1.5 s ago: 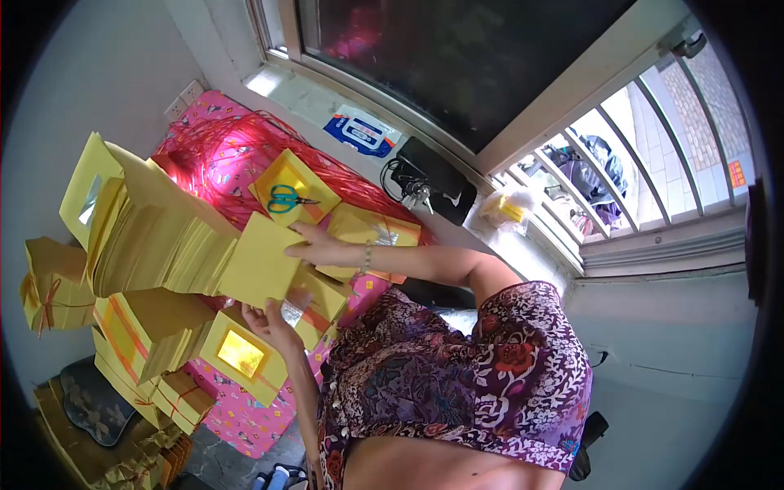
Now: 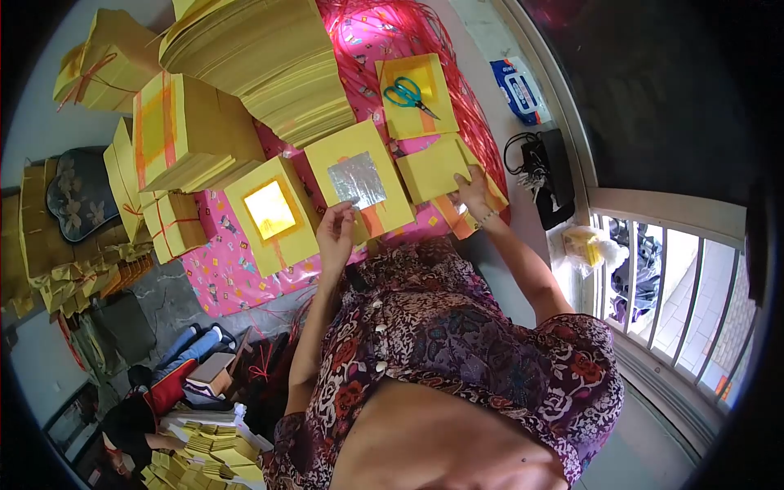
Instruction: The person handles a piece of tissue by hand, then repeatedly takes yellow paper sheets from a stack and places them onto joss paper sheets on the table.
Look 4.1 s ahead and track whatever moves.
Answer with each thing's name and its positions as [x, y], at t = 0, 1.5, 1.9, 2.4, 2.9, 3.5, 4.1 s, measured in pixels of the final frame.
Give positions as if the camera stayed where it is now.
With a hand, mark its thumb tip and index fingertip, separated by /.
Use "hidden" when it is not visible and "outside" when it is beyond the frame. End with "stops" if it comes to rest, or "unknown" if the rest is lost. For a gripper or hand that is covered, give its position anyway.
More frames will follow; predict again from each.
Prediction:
yellow joss paper sheet: [437, 169] [381, 176] stops
yellow joss paper sheet with silver foil: [359, 181] [355, 181] [354, 178] [347, 155] stops
left hand: [349, 214]/[350, 205] [361, 230]/[358, 228] [360, 231]/[354, 217] [368, 198]/[350, 163] [370, 192]/[350, 159] stops
right hand: [451, 176]/[458, 169] [392, 226]/[392, 217] [385, 214]/[387, 208] [351, 131]/[356, 126] [333, 143]/[332, 131] stops

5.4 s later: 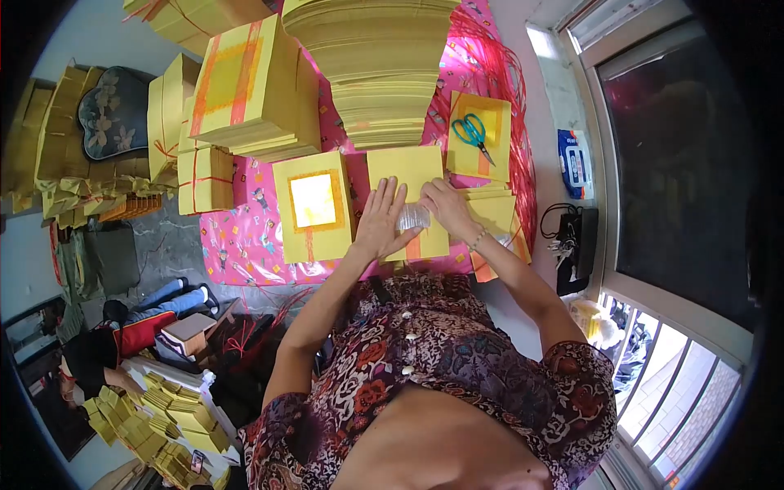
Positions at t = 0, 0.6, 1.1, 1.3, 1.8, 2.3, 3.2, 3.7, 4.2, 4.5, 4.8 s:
yellow joss paper sheet with silver foil: [405, 174] [412, 181] [442, 183] [487, 204] [484, 217] [483, 217] [477, 216] stops
yellow joss paper sheet with silver foil: hidden [409, 201] [409, 201] [409, 201] [409, 201] [409, 201] [406, 202] [405, 200] [405, 194] [406, 177] [404, 170]
left hand: [419, 229]/[402, 185] [398, 203]/[402, 179] [406, 197]/[420, 171] [425, 227]/[429, 197] [408, 241]/[413, 222] [409, 250]/[408, 226] [403, 258]/[399, 247] [402, 249]/[399, 245] [396, 242]/[392, 222] [399, 221]/[391, 191] [420, 221]/[419, 181]
right hand: [421, 203]/[427, 197] [421, 199]/[418, 185] [456, 173]/[450, 162] [501, 198]/[494, 182] [498, 219]/[501, 206] [496, 222]/[508, 209] [431, 255]/[432, 244] [429, 249]/[434, 243] [431, 235]/[434, 226] [425, 177]/[428, 166] [418, 153]/[417, 140]

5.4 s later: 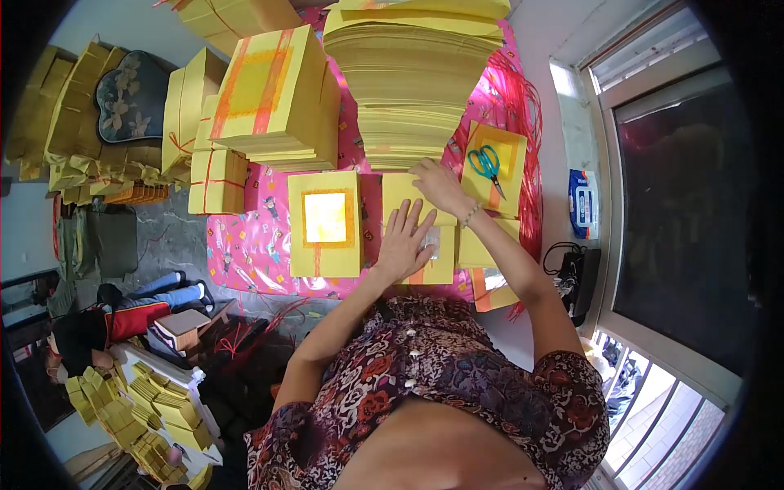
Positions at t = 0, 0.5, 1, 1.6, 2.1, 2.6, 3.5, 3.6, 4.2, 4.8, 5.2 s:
yellow joss paper sheet with silver foil: [418, 200] [420, 203] [420, 202] [421, 200] [428, 198] [484, 215] [485, 242] stops
yellow joss paper sheet with silver foil: hidden hidden hidden hidden [448, 259] [448, 259] [448, 259] [448, 259] [429, 252] stops
left hand: [432, 247]/[433, 210] [436, 253]/[434, 214] [438, 254]/[432, 212] [424, 252]/[415, 207] [407, 218]/[419, 195] [432, 244]/[449, 218] [409, 274]/[412, 250] [408, 279]/[409, 252] [403, 275]/[401, 265] [403, 268]/[401, 265] [403, 267]/[402, 262]
right hand: [416, 184]/[414, 173] [416, 187]/[414, 175] [434, 222]/[439, 219] [431, 229]/[433, 214] [440, 209]/[456, 185] [500, 228]/[507, 212] [500, 247]/[508, 234] [496, 242]/[500, 230] [428, 277]/[431, 268] [427, 269]/[432, 266] [427, 267]/[434, 264]

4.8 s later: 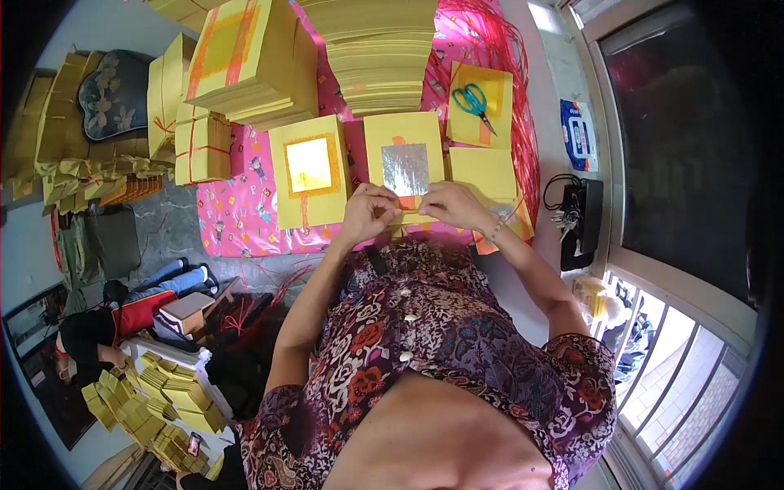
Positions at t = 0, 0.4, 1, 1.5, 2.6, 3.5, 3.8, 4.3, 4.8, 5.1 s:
yellow joss paper sheet with silver foil: [404, 165] [404, 161] [392, 122] [391, 111] [397, 119] [406, 121] [408, 123] [411, 131] [416, 132] [440, 130]
left hand: [397, 213]/[394, 210] [397, 213]/[395, 207] [422, 196]/[421, 157] [425, 186]/[419, 143] [429, 192]/[419, 147] [420, 195]/[405, 146] unknown
right hand: [423, 213]/[428, 209] [423, 210]/[430, 207] [416, 118]/[421, 117] [403, 118]/[397, 111] [399, 122]/[394, 115] [425, 166]/[428, 158] [421, 171]/[421, 151] [418, 168]/[418, 155] [418, 157]/[423, 151] [447, 140]/[459, 116]

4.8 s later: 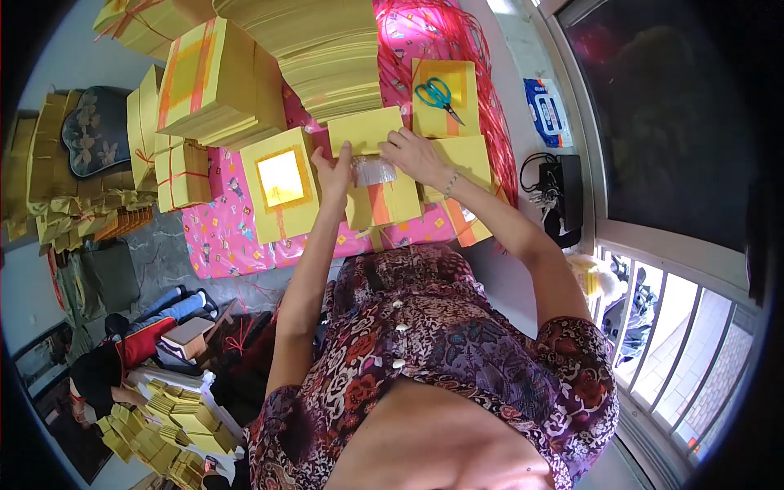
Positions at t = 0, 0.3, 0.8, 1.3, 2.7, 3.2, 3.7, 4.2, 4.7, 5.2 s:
yellow joss paper sheet with silver foil: [366, 132] [383, 126] [453, 163] [444, 164] [437, 152] stops
yellow joss paper sheet with silver foil: [381, 192] [381, 192] [381, 192] [381, 192] [349, 168] [345, 163] [327, 138] [334, 120] [339, 120] [329, 114]
left hand: [347, 145]/[323, 146] [359, 149]/[335, 138] [390, 185]/[382, 164] [374, 198]/[374, 182] [369, 214]/[367, 209] [369, 212]/[365, 209] [383, 198]/[377, 163] [391, 178]/[383, 141] unknown
right hand: [385, 157]/[388, 151] [408, 136]/[416, 110] [478, 164]/[483, 144] [466, 171]/[461, 156] [398, 211]/[401, 205] [396, 208]/[401, 203] [382, 133]/[389, 130] [367, 115]/[368, 110] [361, 122]/[356, 115] [364, 121]/[357, 117]

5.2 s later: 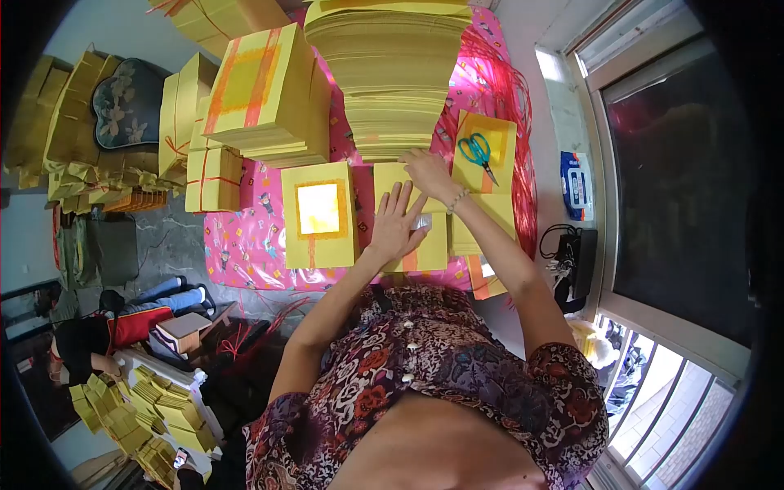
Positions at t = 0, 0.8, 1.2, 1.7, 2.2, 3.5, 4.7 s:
yellow joss paper sheet with silver foil: [410, 187] [410, 189] [412, 189] [410, 187] [411, 178] [481, 221] [483, 224]
left hand: [425, 229]/[424, 192] [431, 236]/[425, 194] [422, 238]/[413, 194] [411, 226]/[407, 189] [386, 185]/[363, 170] [420, 239]/[426, 225] [393, 272]/[401, 254]
right hand: [409, 168]/[403, 162] [431, 212]/[435, 209] [430, 214]/[434, 211] [428, 216]/[430, 200] [433, 206]/[434, 195] [502, 234]/[499, 222] [457, 251]/[458, 241]

